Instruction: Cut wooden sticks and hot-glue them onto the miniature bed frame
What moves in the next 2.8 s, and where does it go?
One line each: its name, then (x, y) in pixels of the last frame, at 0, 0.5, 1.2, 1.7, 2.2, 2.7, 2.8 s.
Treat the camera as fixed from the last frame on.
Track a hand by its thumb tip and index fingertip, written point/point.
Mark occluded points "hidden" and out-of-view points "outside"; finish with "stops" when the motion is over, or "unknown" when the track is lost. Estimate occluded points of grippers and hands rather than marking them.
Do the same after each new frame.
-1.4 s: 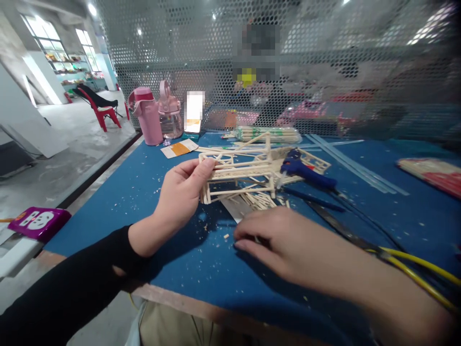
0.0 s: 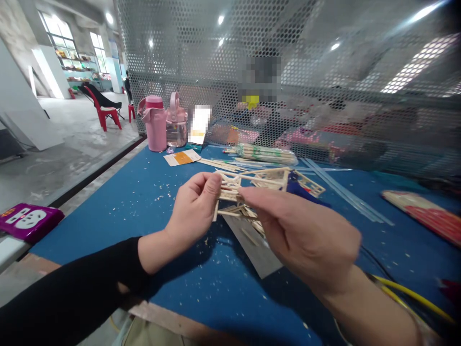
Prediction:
miniature wooden stick bed frame: (246, 186) (246, 198) (244, 202) stops
tiny cut wooden stick piece: (246, 183) (243, 194) (239, 193) stops
left hand: (225, 170)/(223, 190) (230, 189)/(233, 194) (234, 192)/(245, 198) (237, 189)/(243, 200) (238, 190)/(243, 200) (228, 197)/(243, 199) (230, 198)/(243, 200)
right hand: (254, 201)/(237, 195) (247, 191)/(246, 191) (242, 191)/(240, 195) stops

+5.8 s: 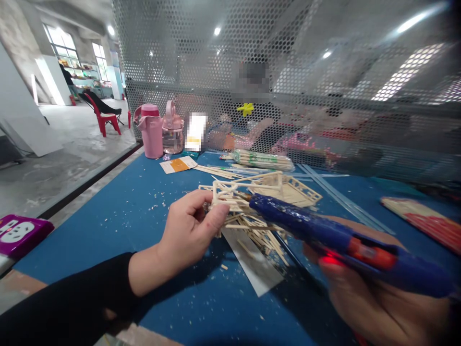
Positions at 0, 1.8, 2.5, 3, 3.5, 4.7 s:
miniature wooden stick bed frame: (245, 199) (245, 201) (245, 201) (246, 202) (249, 211) (246, 202)
blue hot glue gun: hidden hidden (340, 243) (335, 230) (330, 218) hidden
left hand: (226, 203)/(225, 212) (227, 204)/(225, 213) (226, 204)/(225, 211) (227, 203)/(226, 208) (232, 211)/(231, 215) (227, 205)/(225, 211)

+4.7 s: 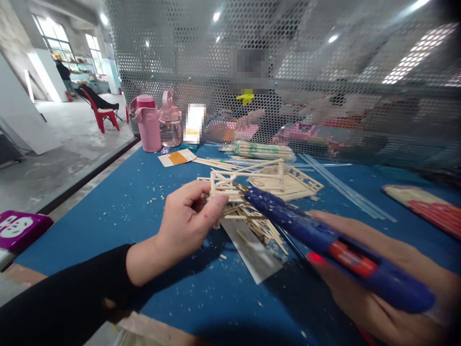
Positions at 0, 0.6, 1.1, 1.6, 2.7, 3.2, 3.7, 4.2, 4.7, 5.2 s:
blue hot glue gun: hidden (312, 269) hidden hidden (312, 187) (312, 187) hidden hidden hidden hidden
tiny cut wooden stick piece: (223, 257) (223, 257) (223, 257) (223, 257) (224, 260) (232, 232) (244, 188) (254, 192) (236, 189) (232, 184)

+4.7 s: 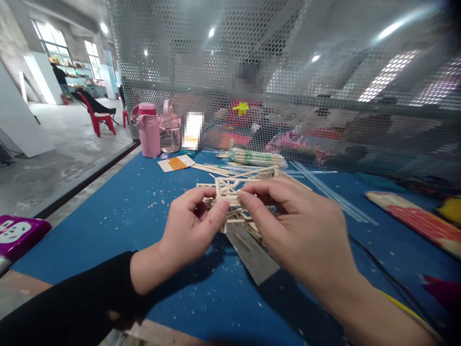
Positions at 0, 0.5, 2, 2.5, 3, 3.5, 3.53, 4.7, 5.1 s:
miniature wooden stick bed frame: (240, 195) (238, 195) (234, 209) (234, 210) (234, 211) (235, 212) (235, 212) (198, 179) (200, 185)
left hand: (227, 201)/(222, 199) (229, 202)/(224, 201) (221, 200)/(207, 170) (219, 198)/(206, 169) (219, 200)/(205, 169) (221, 198)/(205, 169) (221, 199)/(205, 169) (185, 196)/(188, 191) (187, 203)/(185, 201)
right hand: (245, 191)/(242, 195) (244, 189)/(240, 195) (254, 197)/(259, 184) (255, 197)/(259, 183) (254, 197)/(259, 183) (254, 198)/(259, 182) (254, 197)/(260, 182) (249, 197)/(250, 194) (231, 221)/(230, 226)

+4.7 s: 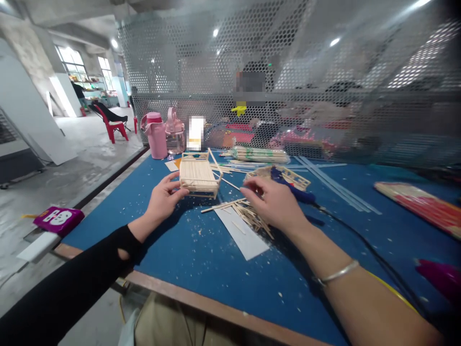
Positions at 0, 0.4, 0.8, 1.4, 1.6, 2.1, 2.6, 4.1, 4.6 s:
blue hot glue gun: (290, 186) (290, 186) (290, 186) (290, 186) (290, 186) (290, 186) (290, 186) (277, 159) (293, 163)
blue-handled cutting pliers: (310, 219) (310, 219) (310, 219) (310, 219) (310, 219) (280, 210) (275, 175) (260, 208) (259, 211)
left hand: (187, 191)/(190, 187) (190, 197)/(189, 195) (190, 200)/(189, 192) (246, 275)/(237, 267) (235, 260)/(228, 262) (232, 250)/(232, 253) (253, 208)/(252, 202) (254, 233)/(244, 246) (255, 233)/(246, 248)
right hand: (242, 189)/(244, 187) (229, 212)/(229, 217) (228, 213)/(229, 217) (321, 262)/(334, 270) (311, 247)/(320, 257) (300, 225)/(294, 228) (313, 196)/(312, 193) (274, 168)/(275, 158) (291, 170)/(296, 159)

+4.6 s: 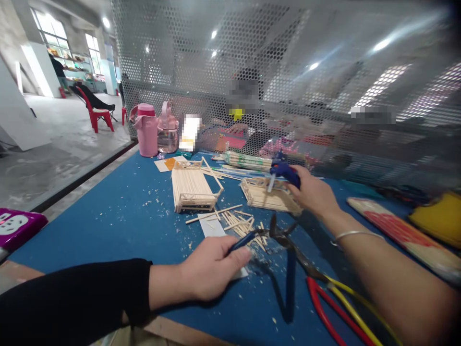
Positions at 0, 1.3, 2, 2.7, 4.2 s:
blue hot glue gun: (285, 173) (280, 183) stops
blue-handled cutting pliers: (272, 240) (384, 220) (332, 220) (297, 220) (331, 214)
short wooden stick: hidden (221, 248) (221, 248) (223, 226) hidden
left hand: (250, 251)/(240, 267) (213, 239)/(211, 239) (220, 214)/(220, 224) (226, 223)/(227, 223) (237, 231)/(243, 234)
right hand: (282, 180)/(286, 169) (326, 216)/(334, 158) unknown

